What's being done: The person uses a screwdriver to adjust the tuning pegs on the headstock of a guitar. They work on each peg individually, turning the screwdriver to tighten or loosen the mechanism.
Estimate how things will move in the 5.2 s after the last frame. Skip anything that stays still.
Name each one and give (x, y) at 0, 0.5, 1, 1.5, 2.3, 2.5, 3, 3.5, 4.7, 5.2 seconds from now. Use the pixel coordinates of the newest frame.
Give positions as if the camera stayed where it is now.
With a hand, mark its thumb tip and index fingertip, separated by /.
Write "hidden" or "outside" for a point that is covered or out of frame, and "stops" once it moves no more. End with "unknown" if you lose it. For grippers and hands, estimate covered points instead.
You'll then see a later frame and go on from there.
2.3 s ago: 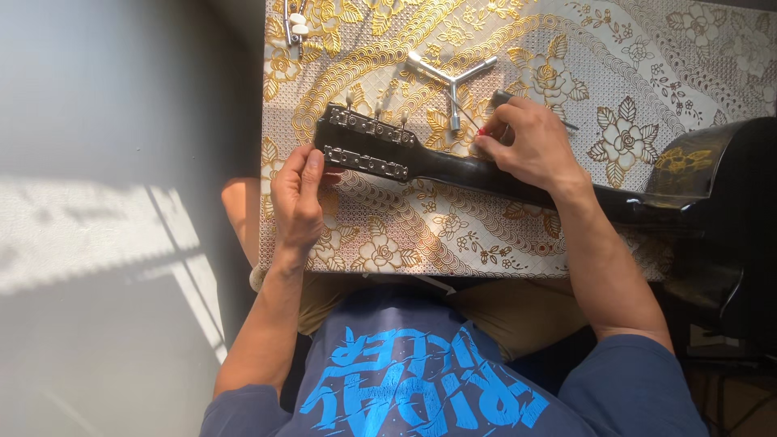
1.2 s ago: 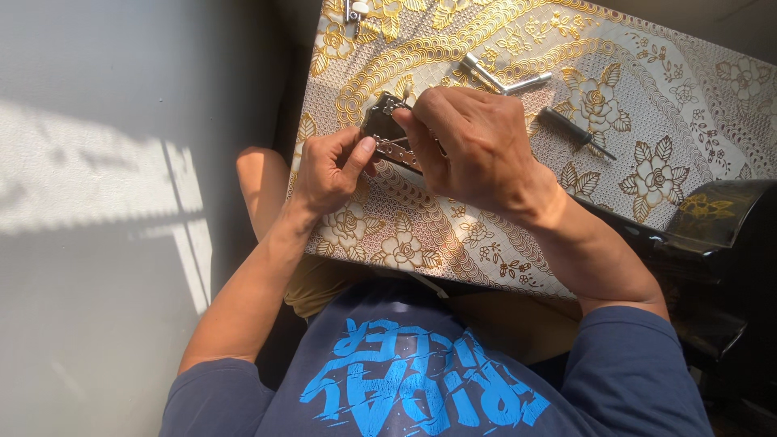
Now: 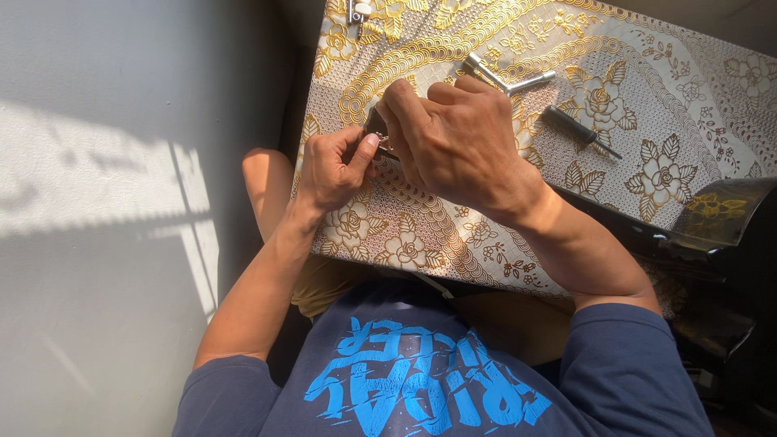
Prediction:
left hand: (375, 137)/(363, 165) (372, 132)/(373, 158) (377, 137)/(374, 157) (379, 134)/(378, 152) (378, 136)/(375, 156) (378, 136)/(373, 157) (378, 138)/(373, 158) (378, 137)/(371, 157) (376, 138)/(382, 130) (379, 138)/(379, 132)
right hand: (379, 101)/(406, 117) (384, 120)/(346, 131) (430, 78)/(421, 117) (409, 99)/(415, 137) (390, 135)/(412, 117) (395, 134)/(417, 119) (399, 149)/(415, 120) (399, 147)/(409, 131) (416, 125)/(412, 117) (406, 131)/(405, 126)

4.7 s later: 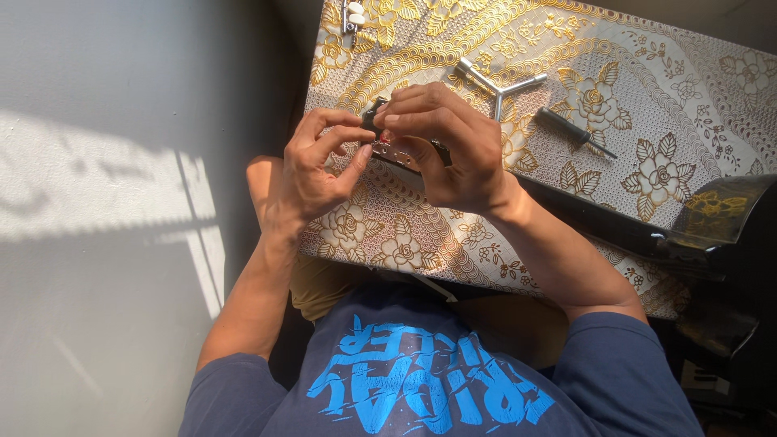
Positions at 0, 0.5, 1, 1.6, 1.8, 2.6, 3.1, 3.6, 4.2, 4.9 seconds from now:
right hand: (395, 131)/(390, 124) (387, 138)/(384, 132) (368, 162)/(380, 135) (388, 136)/(393, 125) (380, 145)/(381, 130) (378, 155)/(393, 133) (375, 150)/(384, 138) (394, 142)/(393, 132) (382, 154)/(375, 143) (387, 149)/(378, 144)

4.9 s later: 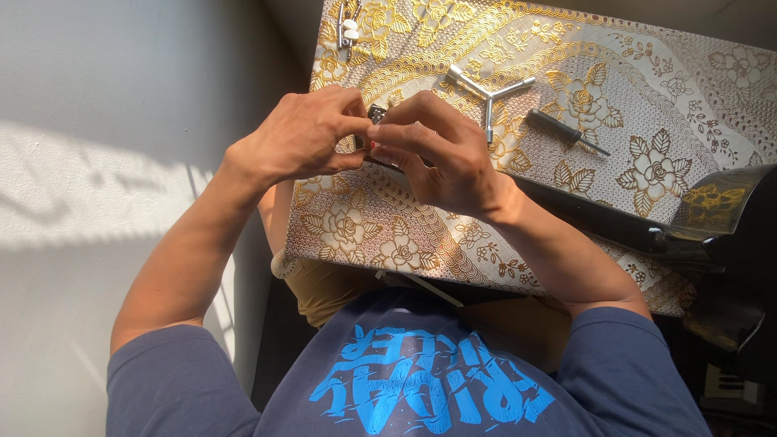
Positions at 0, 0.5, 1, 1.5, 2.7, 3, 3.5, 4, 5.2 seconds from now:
left hand: (368, 150)/(359, 144) (371, 150)/(357, 146) (371, 152)/(358, 148) (364, 153)/(361, 148) (374, 150)/(358, 148) (377, 154)/(356, 150) (378, 151)/(354, 149) (345, 55)/(341, 51) outside
right hand: (375, 148)/(366, 143) (382, 139)/(374, 137) (381, 142)/(370, 140) (375, 144)/(372, 138) (420, 158)/(415, 161) (417, 168)/(427, 168) (415, 163)/(433, 170) (412, 158)/(434, 171) (411, 166)/(424, 168)

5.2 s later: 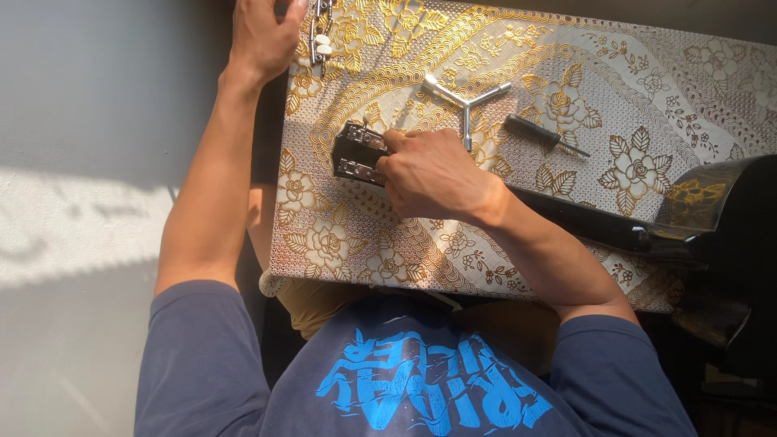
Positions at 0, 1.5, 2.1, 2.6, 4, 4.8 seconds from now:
left hand: (304, 6)/outside (365, 176)/(364, 167) (367, 175)/(366, 171) (365, 173)/(368, 165) (368, 176)/(368, 170) (365, 174)/(368, 172)
right hand: (389, 178)/(402, 179) (371, 155)/(380, 152) (372, 160)/(362, 151) (370, 162)/(368, 149) (376, 170)/(383, 142) (381, 170)/(374, 157)

